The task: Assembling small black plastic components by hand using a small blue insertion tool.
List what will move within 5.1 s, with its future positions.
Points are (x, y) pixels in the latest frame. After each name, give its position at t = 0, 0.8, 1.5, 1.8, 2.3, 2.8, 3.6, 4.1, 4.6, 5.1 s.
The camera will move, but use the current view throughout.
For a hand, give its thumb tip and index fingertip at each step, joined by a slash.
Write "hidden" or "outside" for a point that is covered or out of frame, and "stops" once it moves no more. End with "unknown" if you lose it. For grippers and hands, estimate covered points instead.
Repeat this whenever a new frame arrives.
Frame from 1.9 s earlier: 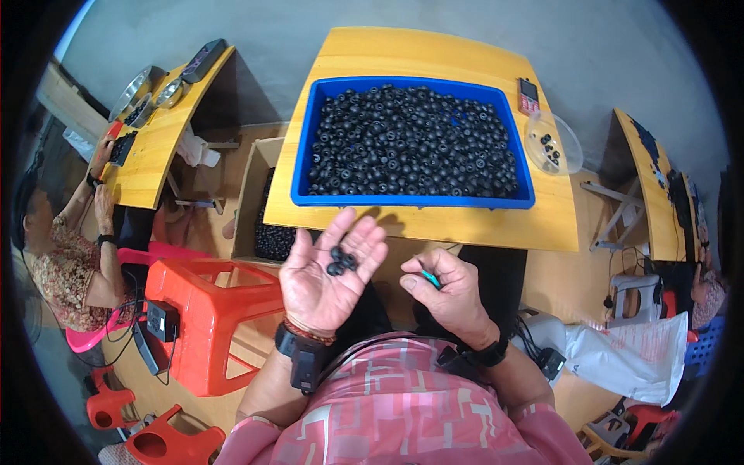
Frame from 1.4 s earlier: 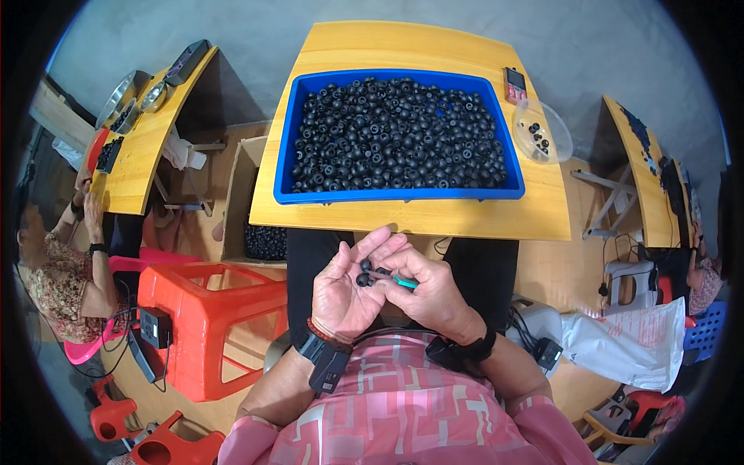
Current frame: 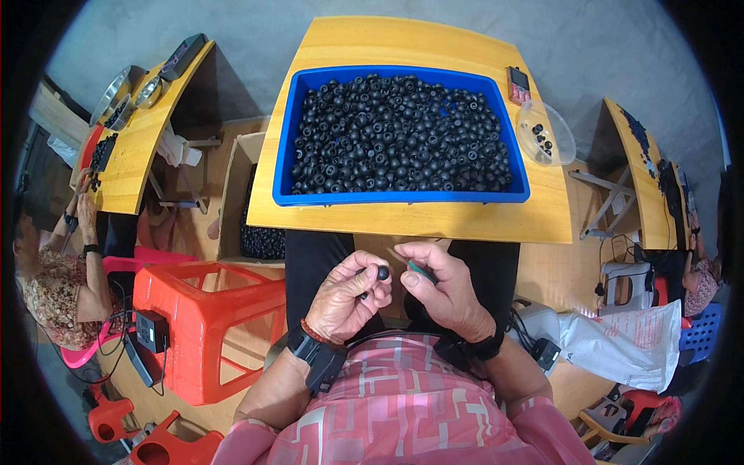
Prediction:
small blade tool with teal handle: (414, 267) (386, 277) (385, 277) (395, 254) (385, 275) (383, 276) (400, 291) (406, 279) (415, 280) (409, 273)
right hand: (405, 275)/(404, 254) (395, 287)/(390, 264) (394, 286)/(388, 264) (406, 269)/(400, 249) (394, 286)/(389, 265) (394, 286)/(388, 265) (392, 289)/(393, 275) (388, 286)/(393, 268) (395, 290)/(393, 273) (394, 287)/(395, 261)

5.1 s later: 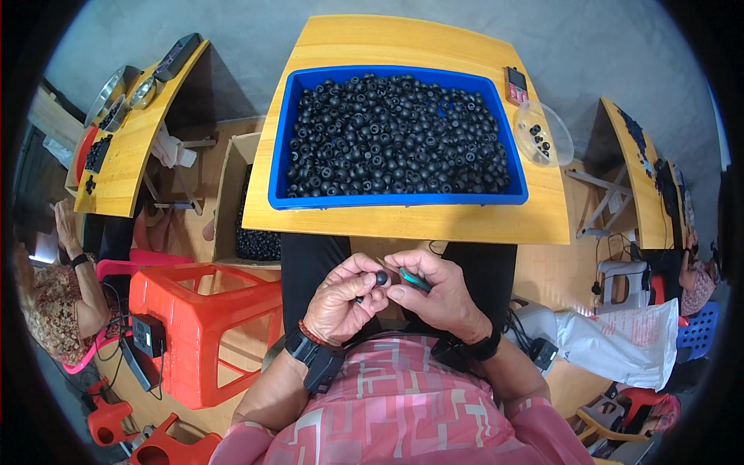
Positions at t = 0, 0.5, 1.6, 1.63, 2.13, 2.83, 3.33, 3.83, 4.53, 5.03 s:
small blade tool with teal handle: (407, 276) (386, 282) (384, 280) (384, 281) (384, 281) (407, 281) (423, 262) (386, 293) (414, 278) (408, 278)
handful of small black plastic caps: (379, 279) (372, 272) (375, 273) (375, 273) (375, 273) (382, 281) (366, 282) (370, 273) (362, 273) (382, 273)
left hand: (369, 277)/(373, 267) (359, 273)/(365, 261) (364, 273)/(362, 267) (365, 273)/(363, 268) (364, 275)/(363, 269) (373, 275)/(370, 272) (366, 271)/(376, 259) (363, 266)/(372, 256) (353, 258)/(363, 249) (369, 266)/(383, 264)
right hand: (392, 290)/(393, 264) (392, 293)/(388, 269) (393, 290)/(389, 267) (392, 290)/(388, 267) (393, 290)/(387, 268) (391, 291)/(389, 272) (405, 268)/(407, 264) (379, 298)/(381, 276) (394, 280)/(395, 272) (388, 283)/(393, 273)

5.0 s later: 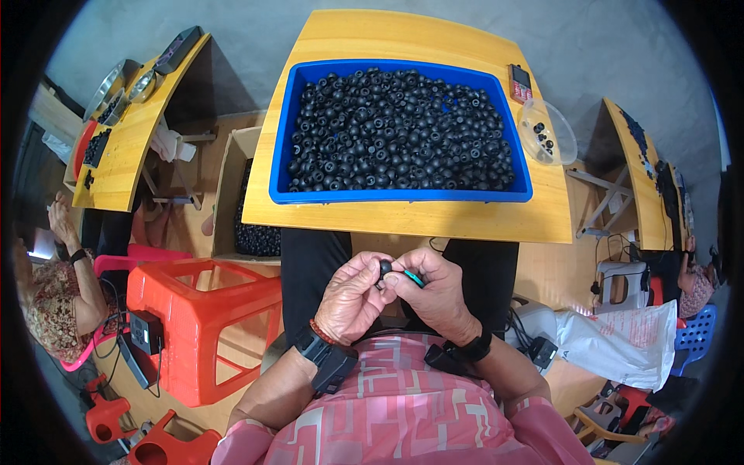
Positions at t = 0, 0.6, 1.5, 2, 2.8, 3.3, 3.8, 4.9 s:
small blade tool with teal handle: (410, 276) (408, 282) (417, 267) (386, 275) (388, 260) (406, 280) (418, 274) (410, 277)
left hand: (371, 262)/(385, 261) (374, 274)/(381, 262) (370, 270)/(375, 265) (367, 271)/(371, 259) (366, 272)/(368, 267) (373, 268)/(376, 264) stops

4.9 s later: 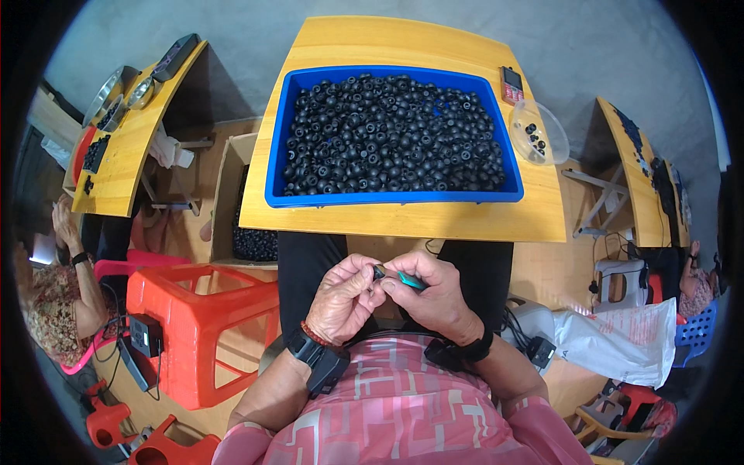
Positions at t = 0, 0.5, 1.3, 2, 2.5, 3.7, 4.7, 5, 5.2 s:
small blade tool with teal handle: (403, 278) (382, 276) (384, 262) (378, 275) (397, 279) (389, 295) (405, 282) stops
handful of small black plastic caps: (378, 272) (373, 267) (371, 271) (371, 267) (375, 272) (363, 271) (379, 274) stops
left hand: (364, 266)/(373, 266) (361, 267)/(369, 261) (359, 268)/(368, 262) (357, 265)/(365, 261) (365, 269)/(367, 268) (344, 253)/(371, 250) (365, 266)/(375, 266) (367, 268)/(372, 268) (369, 271)/(374, 266)
right hand: (385, 285)/(389, 271) (392, 284)/(387, 263) (394, 274)/(390, 256) (389, 284)/(387, 267) (382, 289)/(388, 268) (383, 293)/(380, 277) (382, 284)/(388, 273) (383, 288)/(385, 268) (389, 288)/(392, 268)

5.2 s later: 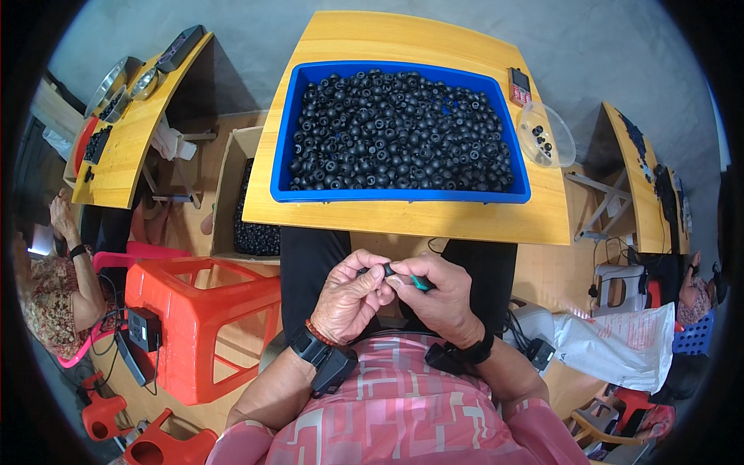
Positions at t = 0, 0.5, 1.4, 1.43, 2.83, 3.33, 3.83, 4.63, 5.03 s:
small blade tool with teal handle: (414, 280) (417, 279) (384, 272) (384, 272) (410, 274) (412, 270) (385, 272) (409, 269) (413, 269)
left hand: (375, 269)/(380, 264) (372, 263)/(378, 261) (366, 265)/(371, 260) (366, 266)/(371, 260) (375, 268)/(376, 262) (372, 270)/(375, 264) (362, 270)/(366, 255) (366, 267)/(366, 260) (379, 279)/(380, 273)

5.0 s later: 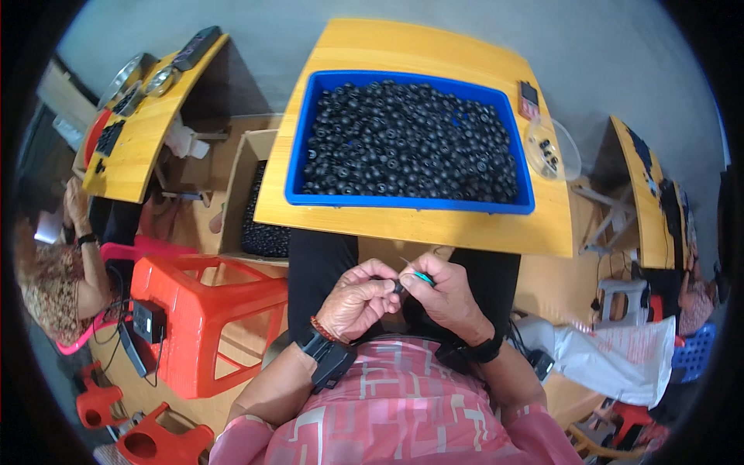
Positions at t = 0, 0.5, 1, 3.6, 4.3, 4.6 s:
small blade tool with teal handle: (420, 276) (435, 267) (441, 278) (470, 261) (459, 266) (456, 273)
handful of small black plastic caps: (396, 286) (216, 219) hidden hidden hidden hidden
left hand: (386, 284)/(388, 277) (185, 203)/(212, 187) (132, 226)/(170, 210) unknown
right hand: (405, 279)/(406, 276) (417, 274)/(415, 274) (424, 286)/(422, 286) (452, 263)/(453, 264) (446, 269)/(443, 271) (440, 275)/(439, 274)

